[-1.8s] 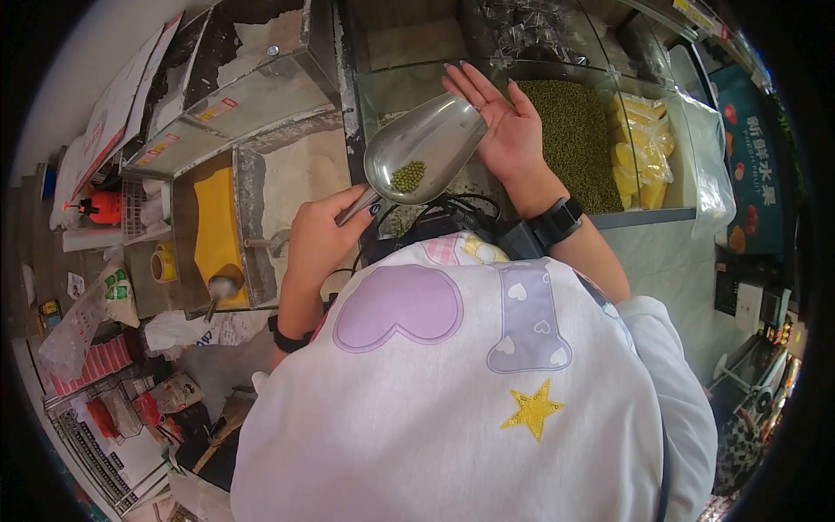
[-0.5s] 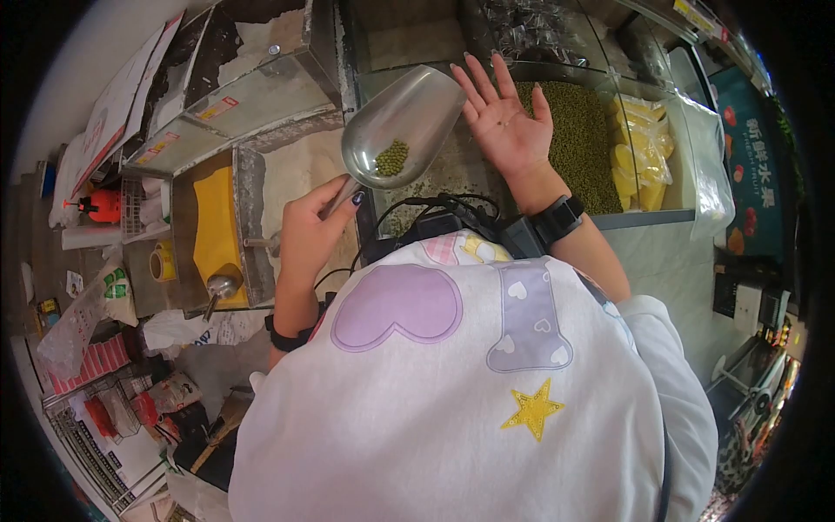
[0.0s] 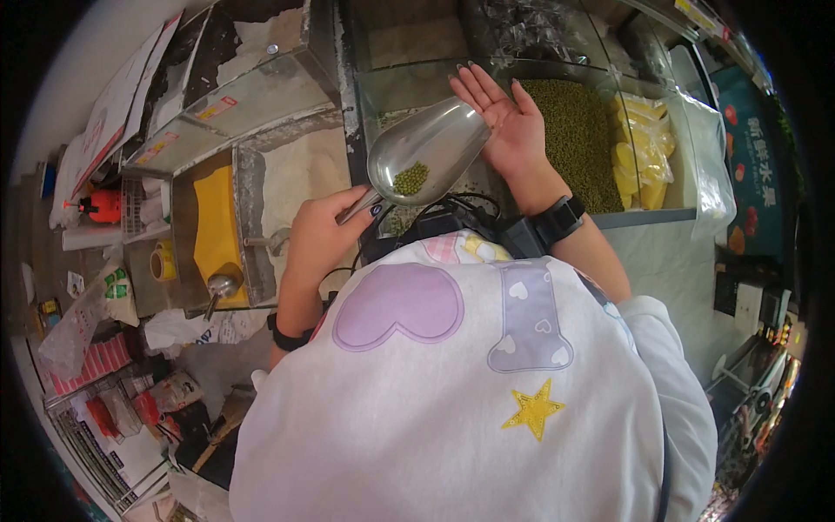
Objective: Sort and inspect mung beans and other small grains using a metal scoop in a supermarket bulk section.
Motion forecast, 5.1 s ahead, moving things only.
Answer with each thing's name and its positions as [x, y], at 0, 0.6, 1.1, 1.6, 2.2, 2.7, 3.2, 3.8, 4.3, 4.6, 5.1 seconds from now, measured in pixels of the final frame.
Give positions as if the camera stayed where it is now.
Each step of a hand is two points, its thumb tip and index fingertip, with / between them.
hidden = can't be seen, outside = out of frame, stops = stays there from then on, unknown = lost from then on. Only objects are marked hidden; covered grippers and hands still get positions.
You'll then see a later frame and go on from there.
metal scoop: [423, 154] [425, 154] [417, 153] [410, 152] [489, 154] [572, 166] [592, 181] [597, 178] [601, 150] [592, 149] [566, 163]
right hand: [514, 82]/[471, 68] [511, 81]/[469, 68] [474, 96]/[456, 89] [478, 108]/[459, 102] [617, 152]/[596, 135] [654, 177]/[637, 160] [661, 180]/[647, 164] [650, 186]/[637, 175] [612, 204]/[611, 205] stops

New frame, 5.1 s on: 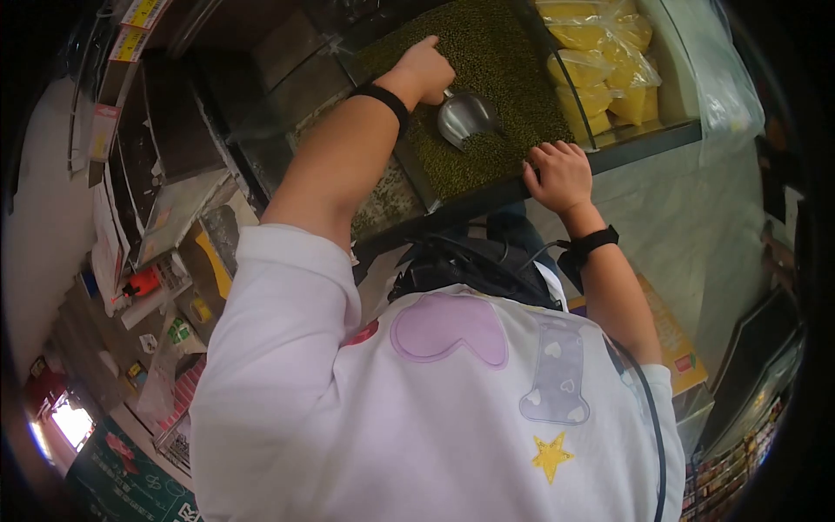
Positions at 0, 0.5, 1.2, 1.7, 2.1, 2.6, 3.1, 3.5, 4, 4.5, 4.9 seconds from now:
metal scoop: [466, 119] [460, 124] [410, 107] [302, 82] [293, 70] [299, 114] [303, 115] [364, 100] [341, 112] [347, 124] [353, 120]
left hand: [426, 87]/[426, 88] [406, 103]/[403, 104] [329, 123]/[329, 123] [195, 169]/[195, 153] [164, 231]/[165, 204] [208, 271]/[200, 257] [232, 250]/[223, 247] [258, 227]/[236, 229] [256, 239]/[247, 236] [270, 237]/[250, 236] [277, 236]/[258, 235]
right hand: [530, 164]/[538, 161] [536, 154]/[538, 146] [735, 177]/[703, 135] outside outside outside outside outside/[441, 1] outside outside outside

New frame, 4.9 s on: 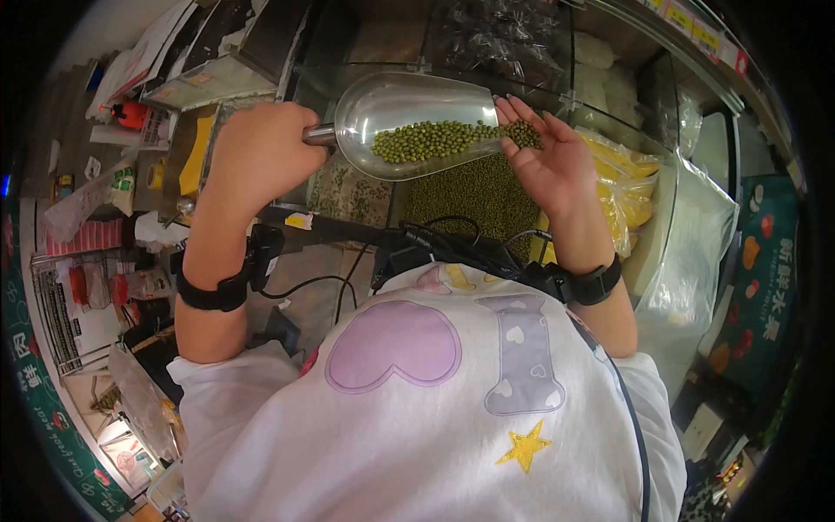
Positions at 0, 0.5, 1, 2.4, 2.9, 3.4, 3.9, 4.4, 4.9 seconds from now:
metal scoop: [410, 125] [410, 126] [409, 130] [409, 113] [395, 113] [423, 142] [435, 143] [423, 134] [320, 145]
left hand: [312, 150]/[299, 140] [306, 144]/[295, 140] [303, 152]/[292, 146] [303, 119]/[300, 119] [296, 147]/[291, 138] [333, 182]/[321, 173] [348, 184]/[335, 176] [351, 186]/[332, 179] [287, 200]/[270, 200]
right hand: [545, 116]/[513, 101] [548, 116]/[516, 100] [546, 118]/[515, 101] [549, 118]/[518, 99] [585, 102]/[579, 80] [586, 98]/[551, 54] [587, 97]/[543, 55] [568, 106]/[527, 79] [549, 121]/[513, 123]

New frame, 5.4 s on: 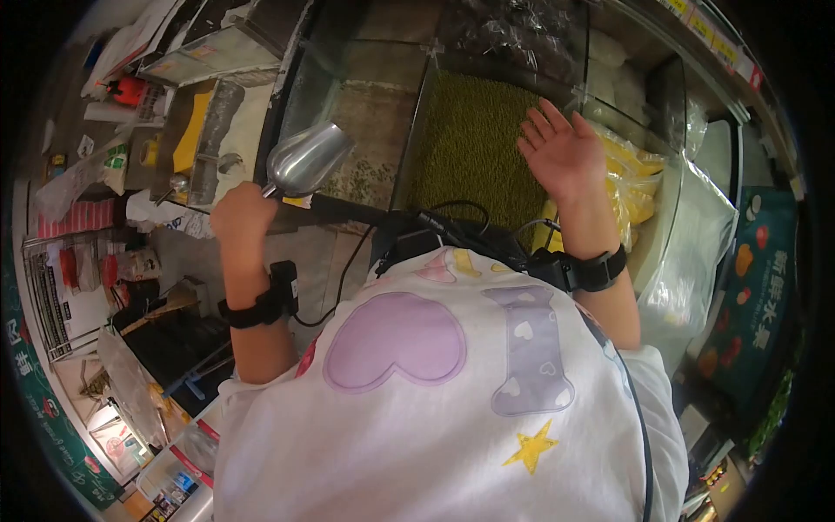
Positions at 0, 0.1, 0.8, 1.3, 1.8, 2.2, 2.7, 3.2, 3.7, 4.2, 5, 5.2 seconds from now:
metal scoop: [307, 161] [307, 165] [307, 139] [341, 142] [335, 139] [354, 166] [354, 162] [360, 137] [261, 56] [207, 51] [227, 119] [227, 120]
left hand: [265, 205]/[254, 200] [268, 210]/[256, 206] [278, 152]/[280, 150] [314, 152]/[325, 139] [316, 124]/[320, 125] [357, 142]/[357, 132] [355, 134]/[352, 123] [336, 113]/[331, 109] [223, 50]/[213, 56] [173, 36]/[165, 32] [192, 149]/[196, 142] [193, 157]/[194, 144]
right hand: [571, 115]/[538, 102] [570, 118]/[538, 105] [558, 148]/[533, 130] [538, 233]/[531, 209] [535, 283]/[534, 255] [543, 331]/[547, 304] [553, 340]/[556, 314] [536, 272]/[532, 249] [385, 56]/[367, 49] [341, 57]/[319, 41] [328, 53]/[314, 34] [317, 52]/[302, 31]

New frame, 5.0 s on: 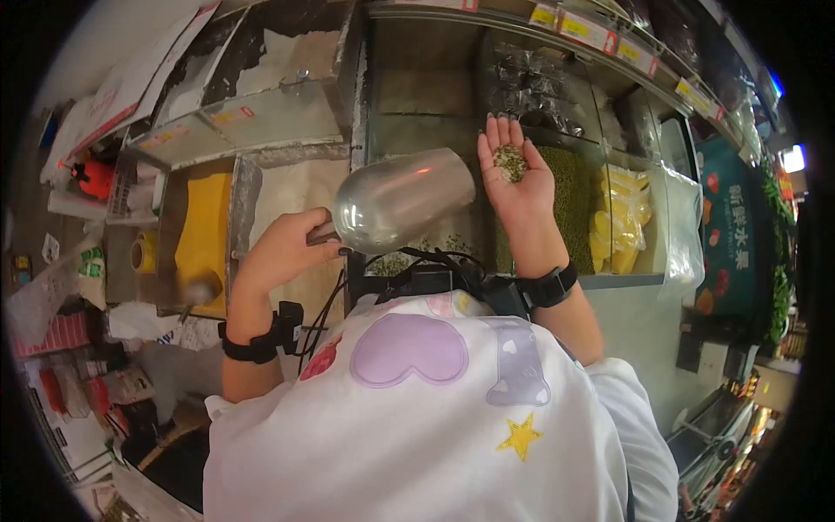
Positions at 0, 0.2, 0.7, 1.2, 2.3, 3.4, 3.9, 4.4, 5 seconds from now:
metal scoop: [398, 201] [408, 202] [418, 199] [420, 199] [422, 196] [404, 187] [409, 183] [429, 200] [431, 203]
left hand: [340, 240]/[330, 231] [351, 252]/[335, 234] [369, 247]/[345, 232] [371, 246]/[344, 233] [370, 244]/[344, 231] [355, 240]/[334, 227] [358, 240]/[334, 222] [374, 247]/[350, 228] [381, 246]/[353, 230]
right hand: [528, 142]/[509, 119] [527, 141]/[506, 115] [514, 143]/[485, 119] [508, 145]/[478, 122] [498, 147]/[469, 128] [509, 176]/[492, 158] [533, 150]/[528, 134] [530, 144]/[502, 115] [522, 144]/[492, 117]

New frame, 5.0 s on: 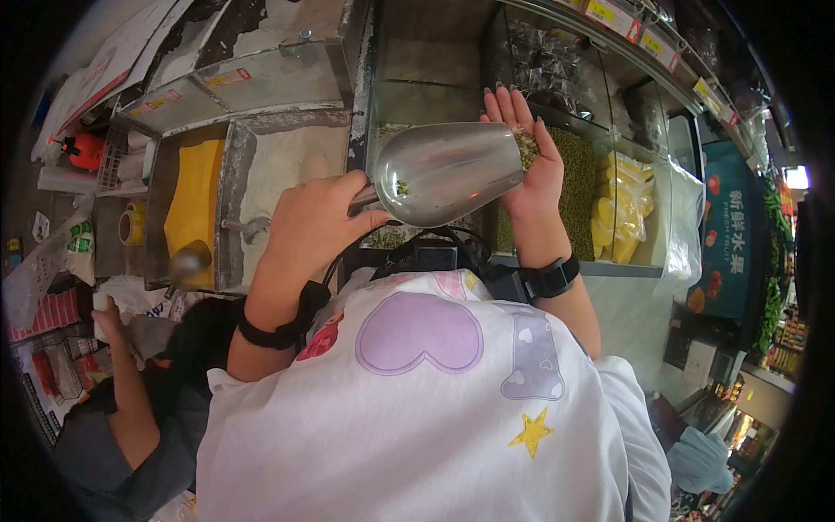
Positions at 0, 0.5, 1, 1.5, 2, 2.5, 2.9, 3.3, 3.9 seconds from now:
right hand: [540, 119]/[510, 89] [535, 119]/[503, 90] [531, 120]/[499, 92] [530, 121]/[499, 92] [529, 121]/[497, 92] [526, 121]/[495, 93] stops

